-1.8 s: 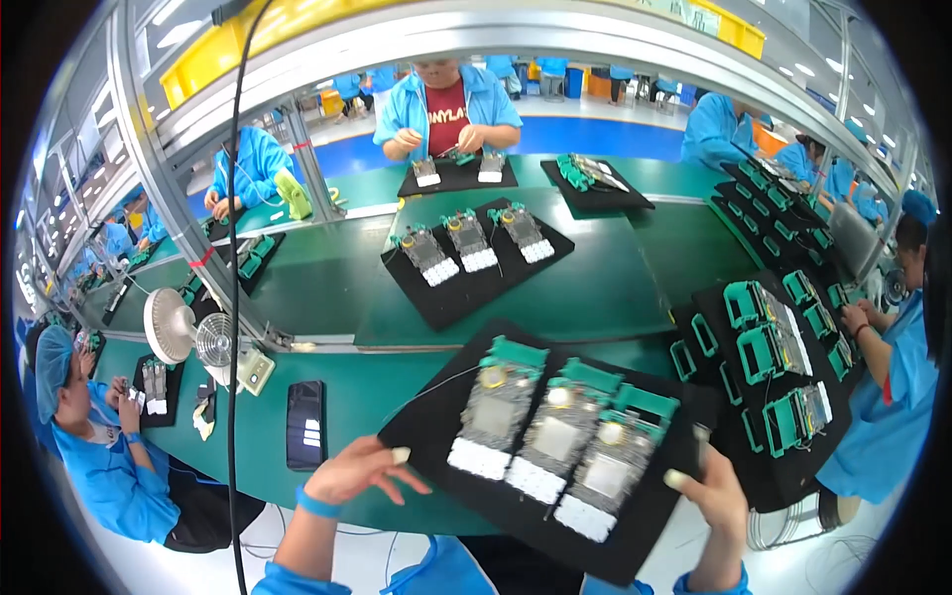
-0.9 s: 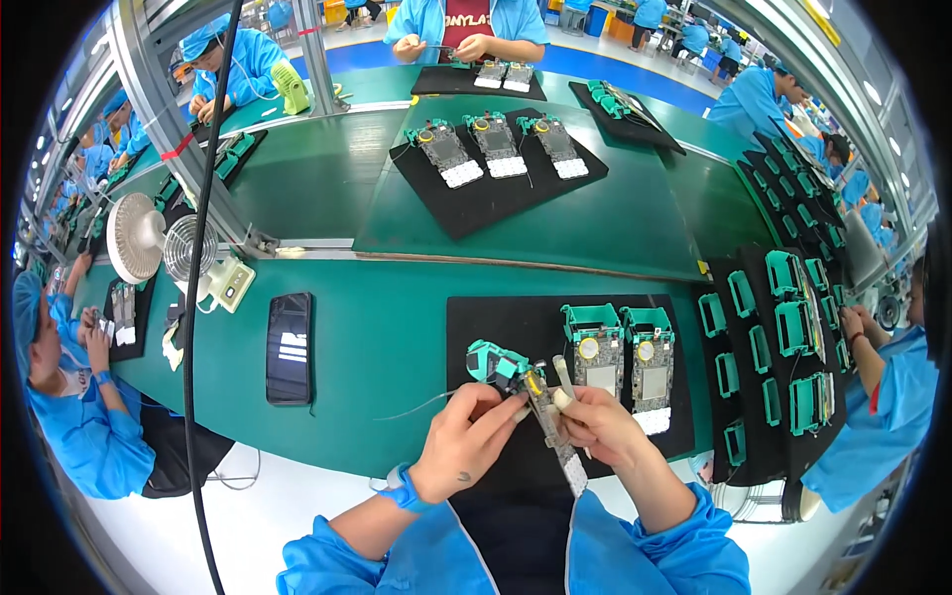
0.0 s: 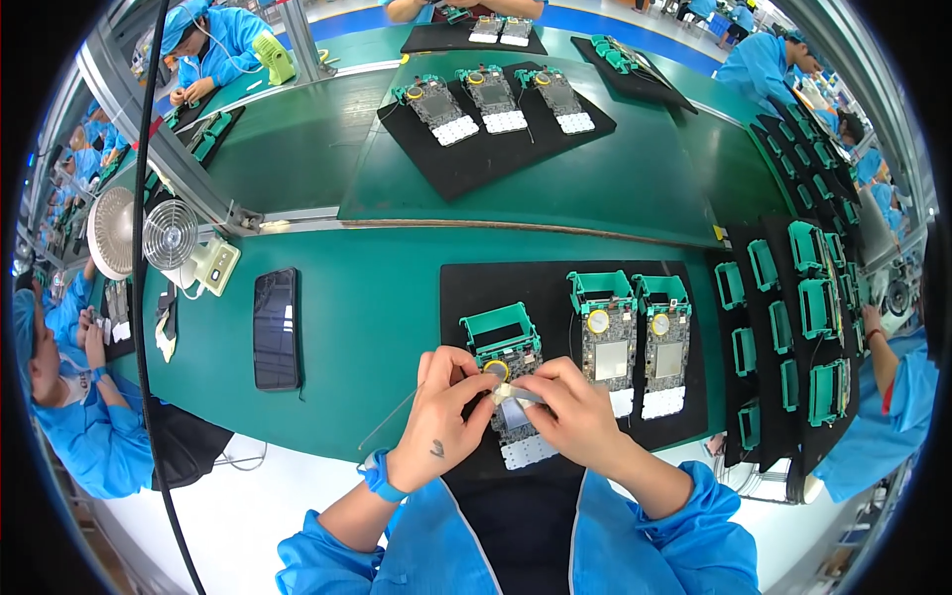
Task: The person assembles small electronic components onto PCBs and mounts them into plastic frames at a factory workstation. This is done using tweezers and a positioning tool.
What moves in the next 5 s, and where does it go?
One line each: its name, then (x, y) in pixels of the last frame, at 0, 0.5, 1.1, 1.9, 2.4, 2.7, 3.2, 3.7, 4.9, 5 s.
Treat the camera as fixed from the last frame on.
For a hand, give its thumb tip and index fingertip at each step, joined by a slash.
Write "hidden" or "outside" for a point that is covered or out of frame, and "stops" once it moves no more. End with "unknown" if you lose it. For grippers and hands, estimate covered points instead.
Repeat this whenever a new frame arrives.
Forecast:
metal tweezers: (528, 394) (553, 363) (547, 384) (528, 387) (518, 387) (526, 384) (542, 360) (555, 373) (514, 386) (525, 373)
left hand: (492, 399)/(498, 383) (500, 399)/(497, 384) (498, 400)/(498, 386) (499, 400)/(498, 384) (495, 397)/(493, 376) (479, 403)/(479, 388) (499, 397)/(500, 378) (499, 397)/(501, 381) (481, 401)/(483, 378) (483, 401)/(485, 381)
right hand: (529, 403)/(522, 382) (552, 385)/(546, 353) (562, 408)/(545, 376) (536, 399)/(526, 376) (530, 395)/(522, 376) (530, 394)/(525, 375) (545, 388)/(541, 354) (559, 398)/(552, 361) (521, 396)/(516, 376) (528, 392)/(523, 368)

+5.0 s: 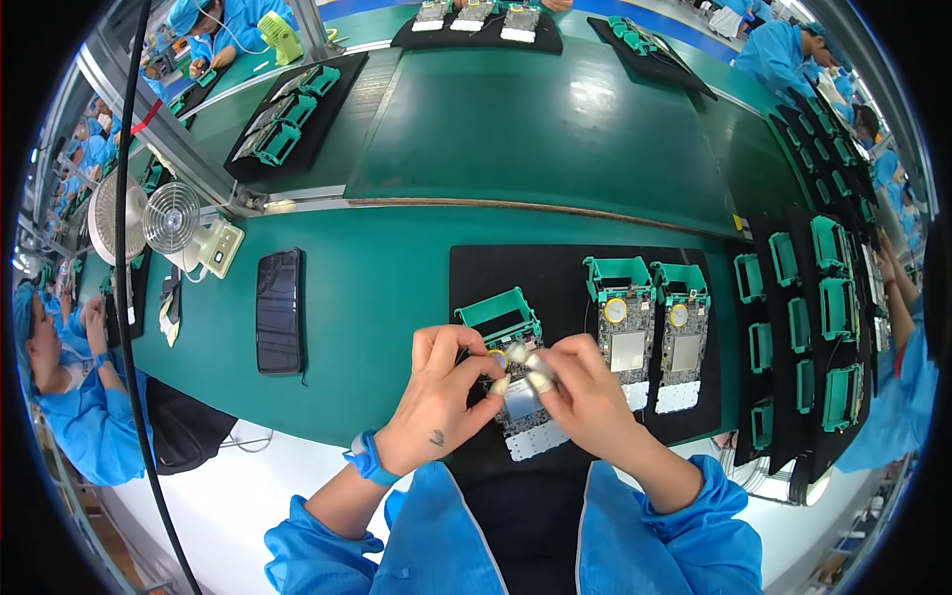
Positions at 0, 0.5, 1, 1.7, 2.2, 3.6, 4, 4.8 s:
circuit board with green frame: (513, 376) (516, 375) (511, 374) (499, 332) (496, 319) stops
circuit board with green frame: (623, 332) (623, 332) (623, 332) (623, 332) (627, 347) (619, 355) stops
metal tweezers: (535, 364) (566, 367) (543, 389) (673, 337) (650, 322) (619, 364) (655, 342) (643, 362)
left hand: (491, 392)/(494, 372) (491, 394)/(494, 376) (492, 392)/(494, 375) (510, 407)/(528, 359) (604, 354)/(620, 334) (592, 370)/(606, 349) (595, 372)/(603, 355) (603, 371)/(609, 357)
right hand: (538, 385)/(534, 359) (573, 394)/(565, 351) (558, 416)/(525, 384) (666, 354)/(677, 330) (645, 342)/(626, 336) (625, 372)/(627, 352) (652, 360)/(654, 336) (648, 390)/(646, 349)

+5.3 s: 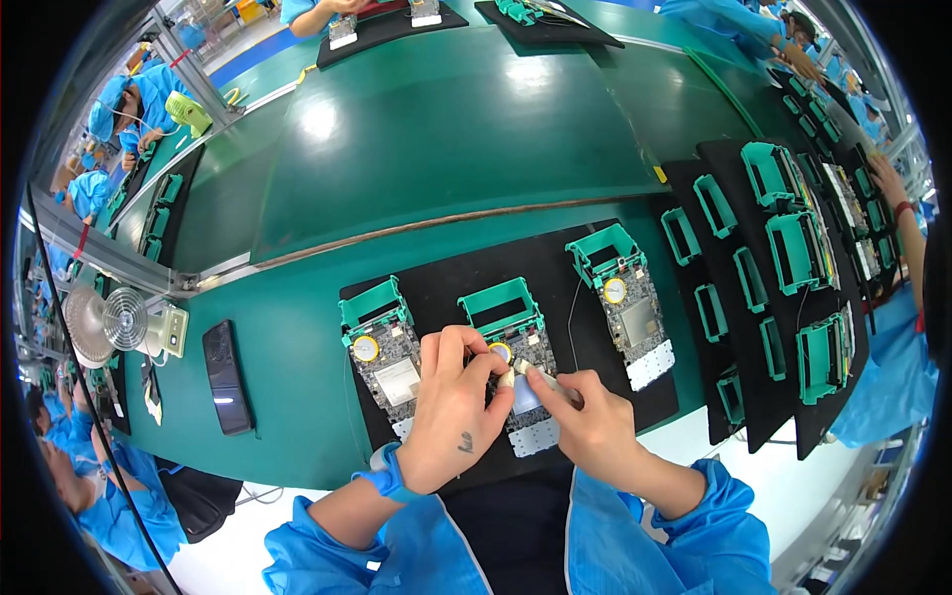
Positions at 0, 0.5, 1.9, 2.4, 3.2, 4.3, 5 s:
black foam tray: (509, 357) (509, 357) (509, 357) (509, 357) (509, 357) (509, 353) (414, 268)
circuit board with green frame: (385, 354) (385, 354) (385, 354) (385, 354) (385, 354) (385, 354) (309, 270)
circuit board with green frame: (515, 366) (496, 346) (488, 334) (488, 334) (488, 334) (488, 334) (380, 233)
circuit board with green frame: (626, 305) (622, 302) (585, 352) (586, 351) (582, 352) (585, 347) (486, 226)
metal tweezers: (550, 382) (651, 277) (589, 355) (638, 326) (624, 353) (658, 341) (610, 298)
left hand: (501, 387)/(500, 371) (495, 355)/(495, 335) (567, 363)/(577, 342) (574, 365)/(574, 350) (579, 365)/(580, 351) (346, 404)/(335, 386) (283, 325)/(288, 297)
right hand: (562, 409)/(533, 374) (644, 294)/(655, 273) (600, 362)/(604, 344) (635, 346)/(633, 316) (636, 381)/(623, 347) (649, 350)/(661, 341) (604, 318)/(614, 295)

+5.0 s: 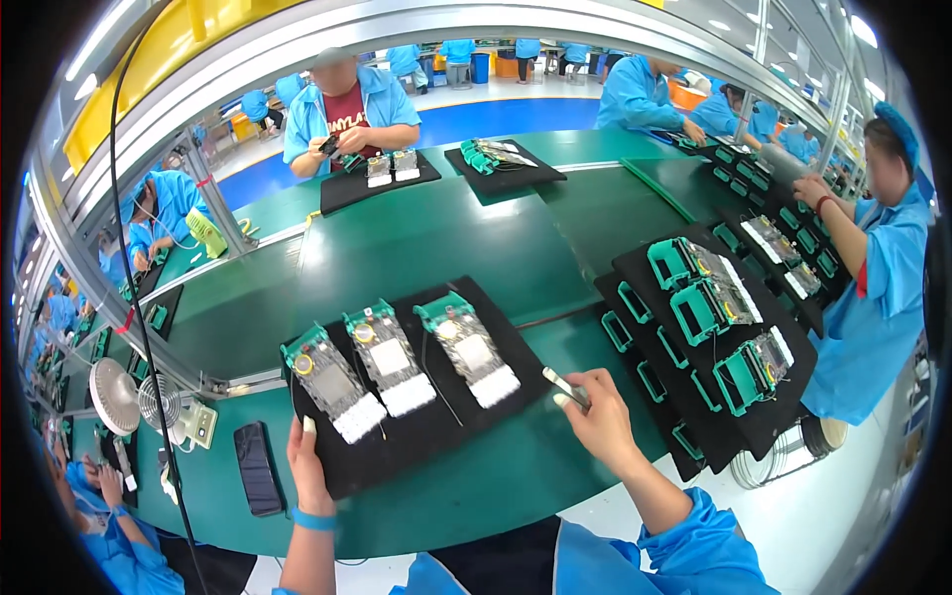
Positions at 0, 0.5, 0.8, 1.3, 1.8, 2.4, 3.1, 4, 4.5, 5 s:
black foam tray: (414, 387) (393, 249) (357, 190) stops
circuit board with green frame: (330, 385) (344, 252) (358, 241) (358, 241) (358, 241) (358, 241) (358, 241) (358, 241) (358, 241) hidden
circuit board with green frame: (388, 357) (379, 233) (390, 222) (390, 222) (390, 222) (390, 222) (390, 222) (390, 222) (390, 222) hidden
circuit board with green frame: (467, 350) (427, 219) (437, 207) (437, 207) (437, 207) (437, 207) (437, 207) (437, 207) (437, 207) hidden
metal tweezers: (565, 387) (728, 377) (782, 397) (841, 418) (734, 433) (558, 426) (571, 384) (481, 437) (472, 436) (461, 457)
black foam tray: (717, 327) (717, 327) (711, 336) (727, 367) (546, 424) (493, 445) stops
circuit board with green frame: (754, 369) (754, 369) (746, 377) (722, 388) (504, 464) (436, 449) (432, 431) (451, 456) (445, 463) (429, 470)
circuit board with green frame: (714, 306) (714, 306) (706, 314) (702, 315) (532, 388) (485, 412) stops
circuit board with green frame: (690, 265) (690, 265) (684, 270) (695, 275) (554, 330) (535, 379) (554, 404) (568, 392) stops
left hand: (309, 427)/(310, 407) (314, 269)/(318, 268) (466, 330)/(469, 325) (640, 329)/(650, 328) (459, 382)/(470, 356) (375, 462)/(363, 435) (423, 452)/(404, 423) (436, 486)/(420, 463) (424, 474)/(422, 459) (421, 482)/(424, 470)
right hand: (563, 402)/(568, 384) (731, 389)/(742, 366) (808, 363)/(803, 376) (818, 410)/(813, 412) (591, 568)/(590, 547) (559, 431)/(553, 416) (567, 399)/(571, 384) (484, 447)/(478, 433) (473, 451)/(460, 453) (461, 471)/(453, 451)

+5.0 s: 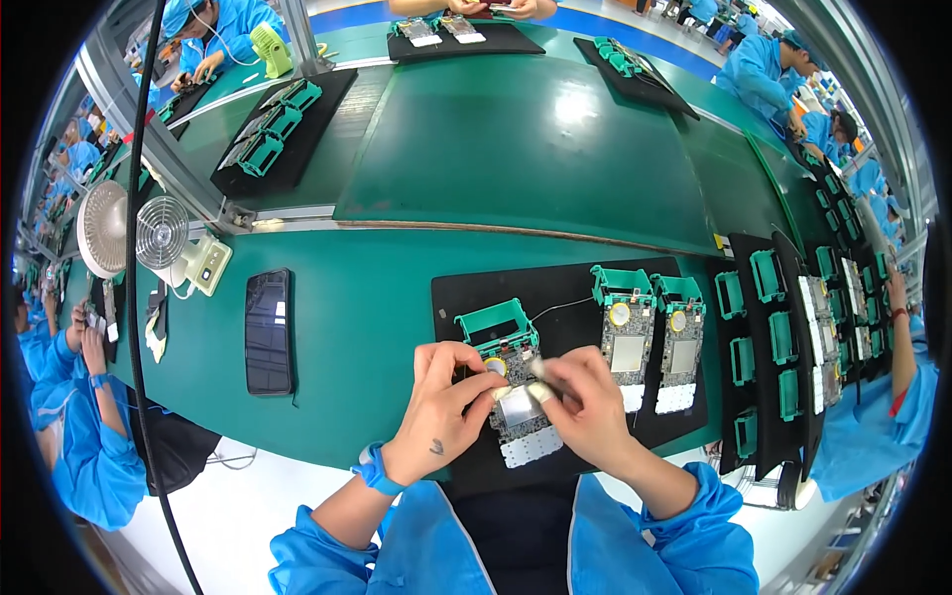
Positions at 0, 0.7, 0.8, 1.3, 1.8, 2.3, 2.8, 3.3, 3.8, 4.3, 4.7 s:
metal tweezers: (547, 375) (548, 359) (552, 361) (549, 383) (535, 404) (639, 328) (638, 344) (632, 350) (635, 348) (643, 347) (622, 354)
circuit board with green frame: (510, 384) (512, 385) (512, 384) (512, 384) (508, 379) (509, 376) (497, 368) stops
circuit board with green frame: (625, 336) (625, 336) (625, 336) (625, 336) (625, 336) (626, 339) (649, 368) (629, 368) (623, 379) (622, 369) (623, 364)
left hand: (489, 394)/(501, 382) (491, 400)/(494, 384) (491, 400)/(495, 385) (494, 400)/(496, 387) (493, 399)/(493, 385) (546, 384)/(557, 367) (599, 369)/(622, 355) (584, 378)/(595, 365) (567, 383)/(589, 364) (562, 377)/(578, 364) (573, 378)/(584, 368)
right hand: (540, 392)/(542, 366) (550, 382)/(542, 353) (555, 385)/(549, 355) (562, 415)/(548, 375) (545, 423)/(517, 391) (637, 340)/(644, 321) (632, 365)/(620, 368) (617, 368)/(613, 363) (625, 371)/(611, 366) (625, 367)/(615, 359) (620, 368)/(621, 352)

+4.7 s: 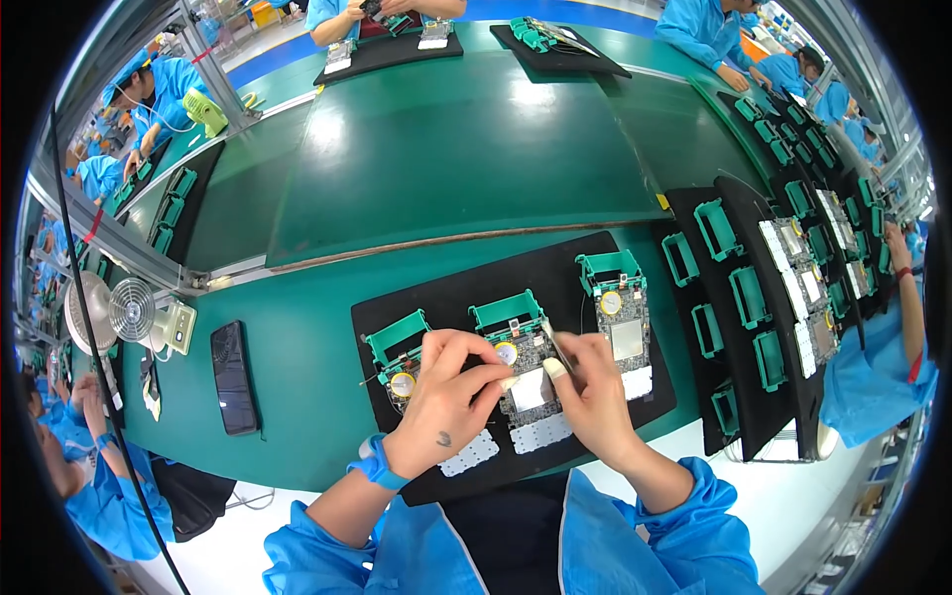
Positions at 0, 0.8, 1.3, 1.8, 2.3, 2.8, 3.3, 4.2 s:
metal tweezers: (558, 348) (528, 369) (572, 348) (550, 373) (555, 388) (549, 382) (611, 337) (649, 325)
circuit board with green frame: (619, 321) (619, 321) (619, 321) (619, 321) (619, 321) (619, 321) (619, 321) (623, 359)
left hand: (499, 384)/(505, 374) (502, 382)/(509, 366) (505, 388)/(507, 372) (509, 388)/(508, 374) (509, 389)/(509, 374) (505, 384)/(504, 370) (505, 380)/(506, 364) (588, 357)/(601, 347)
right hand: (556, 364)/(557, 346) (537, 383)/(538, 361) (570, 370)/(564, 341) (571, 401)/(550, 367) (564, 413)/(536, 379) (563, 407)/(534, 371) (607, 353)/(616, 321) (639, 338)/(624, 336)

